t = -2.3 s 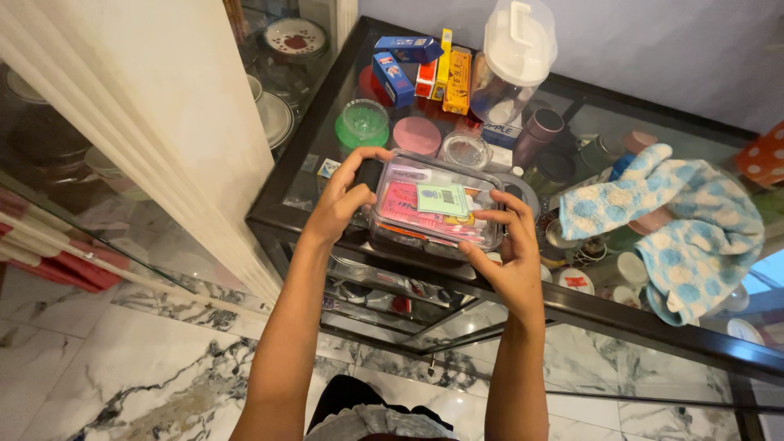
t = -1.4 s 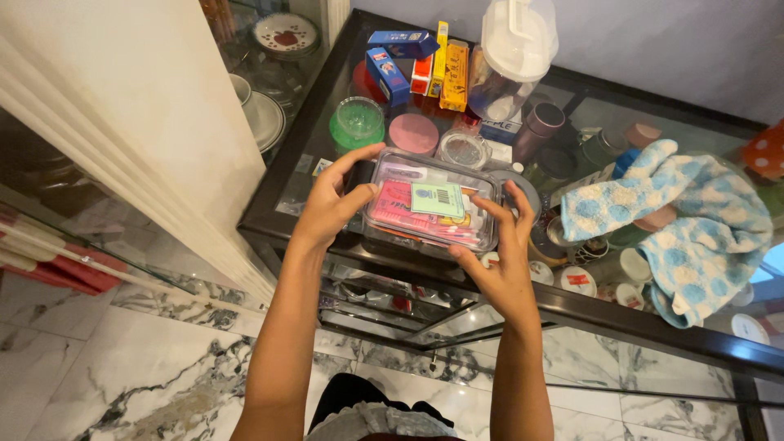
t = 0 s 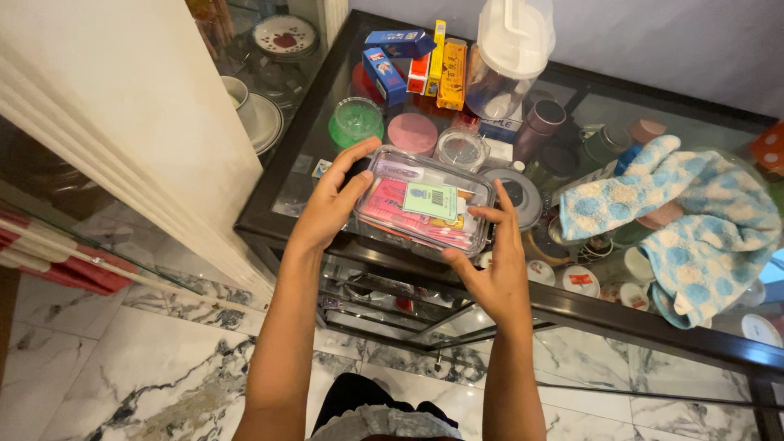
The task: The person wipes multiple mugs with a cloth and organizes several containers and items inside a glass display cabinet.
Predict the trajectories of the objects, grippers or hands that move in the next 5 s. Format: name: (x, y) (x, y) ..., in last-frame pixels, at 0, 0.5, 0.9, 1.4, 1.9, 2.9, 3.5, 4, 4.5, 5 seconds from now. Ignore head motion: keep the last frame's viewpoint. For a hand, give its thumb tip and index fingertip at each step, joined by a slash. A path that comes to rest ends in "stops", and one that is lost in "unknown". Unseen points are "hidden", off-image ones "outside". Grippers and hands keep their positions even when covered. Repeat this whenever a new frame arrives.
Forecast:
clear rectangular box with black latches: (424, 201) (437, 192) (444, 193) (410, 191) (412, 191) (408, 180) (378, 132) (378, 125) (384, 122) (386, 154)
tall clear container with white handled lid: (508, 56) (508, 56) (508, 56) (508, 56) (508, 56) (508, 56) (513, 48) (509, 52) (523, 31) (385, 73)
left hand: (369, 176)/(377, 145) (375, 171)/(378, 145) (387, 181)/(380, 152) (368, 162)/(360, 148) (431, 236)/(424, 214) (421, 239)/(407, 192) (352, 176)/(340, 142) (390, 188)/(335, 134) (373, 187)/(337, 134) (374, 182)/(329, 136)
right hand: (441, 249)/(475, 210) (469, 224)/(516, 183) (481, 225)/(509, 186) (467, 252)/(485, 215) (476, 253)/(504, 234) (454, 255)/(463, 210) (480, 81)/(544, 36) (484, 73)/(544, 37) (494, 66)/(570, 25) (366, 129)/(440, 46)

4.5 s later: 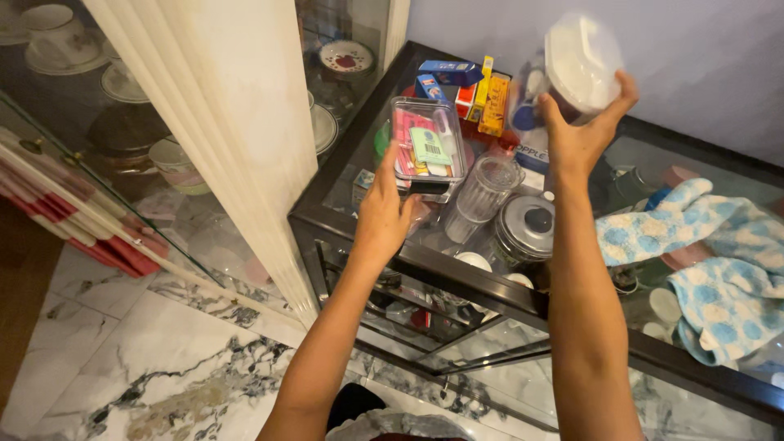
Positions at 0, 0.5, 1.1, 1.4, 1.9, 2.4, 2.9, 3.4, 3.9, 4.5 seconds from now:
clear rectangular box with black latches: (428, 145) (425, 174) (423, 175) (402, 163) (387, 147) (382, 152) stops
tall clear container with white handled lid: (570, 76) (445, 97) (426, 97) (409, 89) (395, 89) (377, 101) stops
small white carton: hidden hidden hidden hidden hidden hidden (344, 265) (367, 273) (354, 288) (365, 311)
left hand: (416, 198)/(392, 146) (416, 195)/(383, 148) (443, 187)/(370, 127) (419, 174)/(351, 117) (382, 157)/(331, 121) (318, 268)/(318, 257) (329, 287)/(334, 277) (356, 286)/(359, 261) (346, 290)/(346, 290) (358, 312)/(362, 317)
right hand: (539, 104)/(615, 74) (425, 142)/(502, 77) (426, 134)/(495, 78) (497, 106)/(496, 85) (467, 143)/(467, 135) (356, 256)/(358, 250) (339, 279)/(354, 256) (401, 273)/(409, 267) (409, 288)/(399, 302) (411, 340)/(422, 335)

